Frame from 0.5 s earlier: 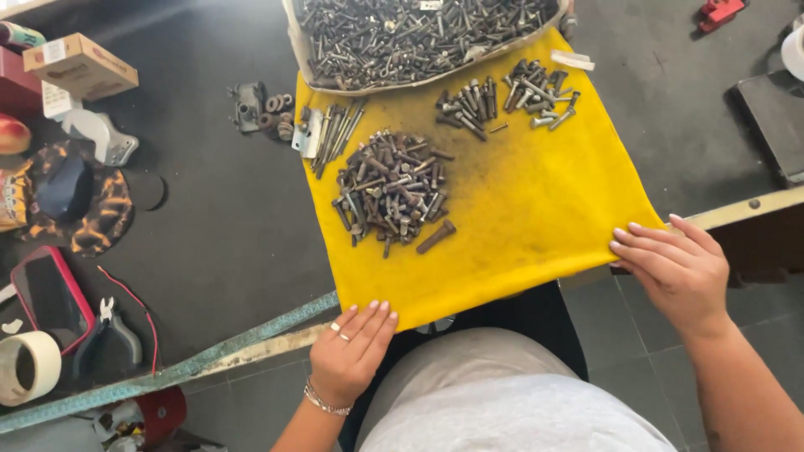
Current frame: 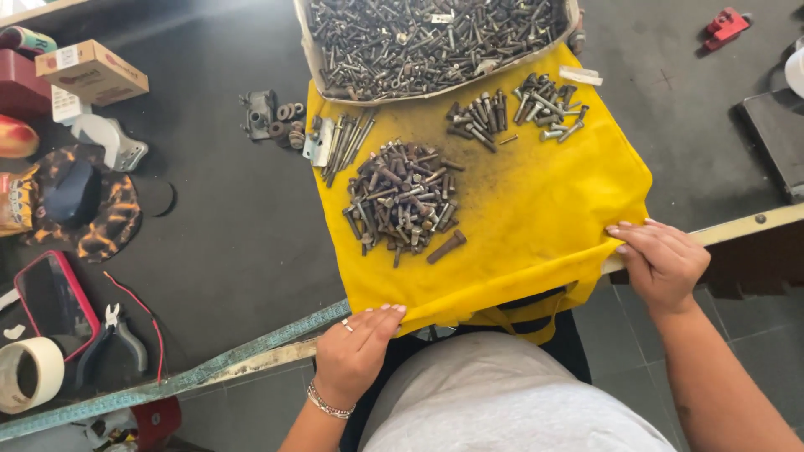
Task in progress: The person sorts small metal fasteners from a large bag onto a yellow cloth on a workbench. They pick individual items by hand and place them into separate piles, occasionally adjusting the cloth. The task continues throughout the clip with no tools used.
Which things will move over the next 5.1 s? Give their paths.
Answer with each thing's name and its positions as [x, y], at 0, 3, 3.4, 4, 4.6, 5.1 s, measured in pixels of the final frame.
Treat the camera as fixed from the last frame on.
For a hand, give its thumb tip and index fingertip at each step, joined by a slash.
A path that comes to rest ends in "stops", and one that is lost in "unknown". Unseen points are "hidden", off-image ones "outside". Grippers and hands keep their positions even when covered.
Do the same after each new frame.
left hand: [393, 319]/[401, 310] [271, 121]/[287, 81] [346, 12]/outside [345, 39]/[348, 27] [346, 39]/[353, 32] [346, 40]/[353, 32]

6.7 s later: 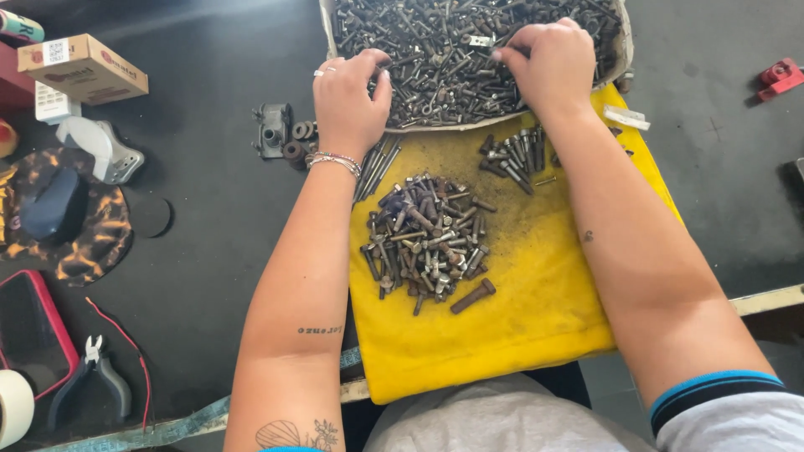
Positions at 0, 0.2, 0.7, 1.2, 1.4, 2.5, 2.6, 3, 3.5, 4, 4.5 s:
small metal bolt: hidden hidden hidden hidden hidden hidden [486, 71] [440, 176] hidden hidden hidden
right hand: [496, 48]/[512, 48] [479, 69]/[490, 68] [511, 29]/[527, 32] [502, 55]/[522, 59] [502, 62]/[512, 56] [488, 72]/[491, 62] [485, 76]/[490, 66] [441, 164]/[438, 158] [447, 138]/[432, 132] [500, 59]/[505, 44] [490, 61]/[500, 47]

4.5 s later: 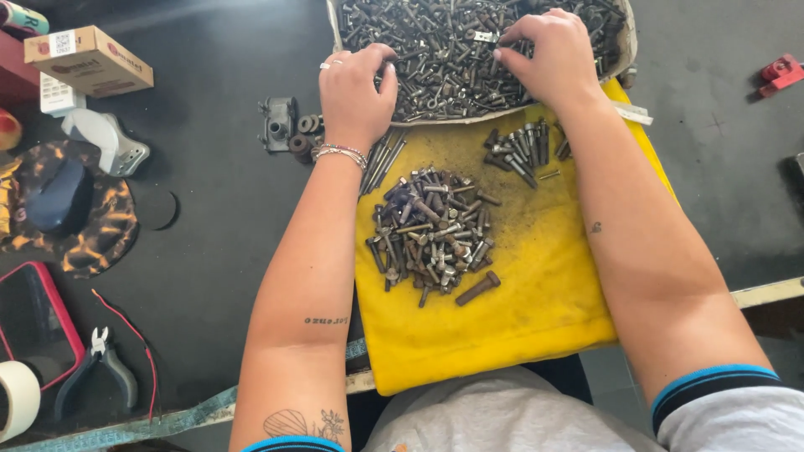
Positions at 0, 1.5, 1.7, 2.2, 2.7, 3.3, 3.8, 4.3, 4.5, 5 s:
left hand: [387, 65]/[394, 57] [412, 81]/[404, 73] [417, 93]/[407, 91] [420, 147]/[418, 147] [431, 152]/[438, 134] [357, 74]/[384, 58] [402, 72]/[389, 65] [452, 66]/[445, 52] [472, 62]/[468, 45] [487, 60]/[479, 52]
right hand: [494, 54]/[504, 40] [516, 29]/[511, 23] [506, 44]/[500, 37] [504, 47]/[499, 40] [502, 48]/[496, 41] [496, 51]/[495, 37] [503, 49]/[500, 37] [483, 55]/[482, 38] [473, 56]/[470, 61] [488, 69]/[473, 56]

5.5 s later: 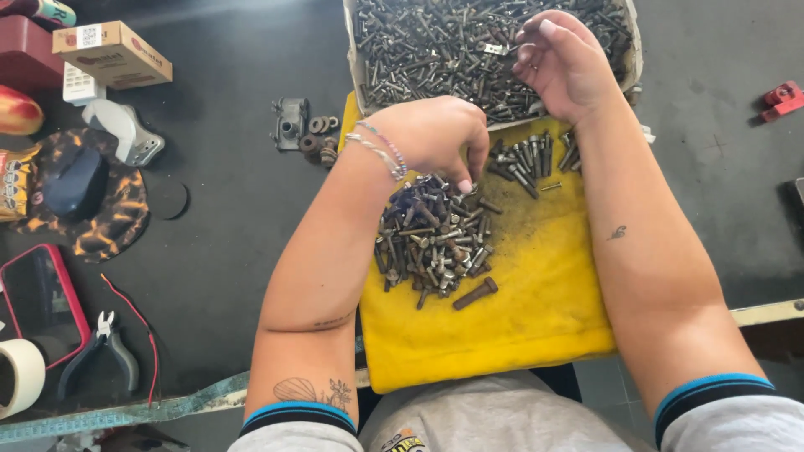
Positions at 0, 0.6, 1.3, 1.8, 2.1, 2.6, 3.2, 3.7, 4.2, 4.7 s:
left hand: [463, 194]/[470, 177] [479, 158]/[480, 146] [389, 38]/[401, 24] [347, 28]/outside [364, 39]/[381, 8] [349, 49]/[374, 10] [434, 44]/[420, 2] [444, 48]/outside [445, 47]/outside [458, 36]/outside
right hand: [537, 31]/[529, 31] outside [516, 74]/[519, 68] [514, 76]/[519, 69] [514, 77]/[519, 68] [513, 78]/[519, 69] stops

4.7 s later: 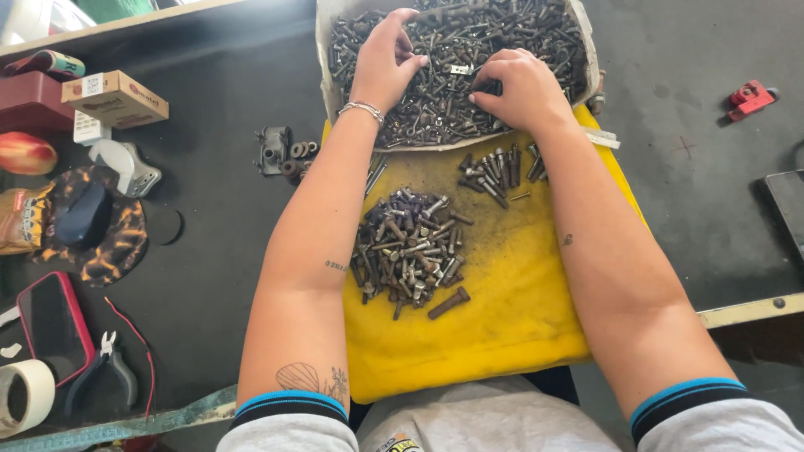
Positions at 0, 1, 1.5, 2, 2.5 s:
left hand: [422, 58]/[418, 17] [377, 199]/[390, 153] [380, 208]/[386, 184] [356, 201]/[370, 179] [357, 193]/[371, 173]

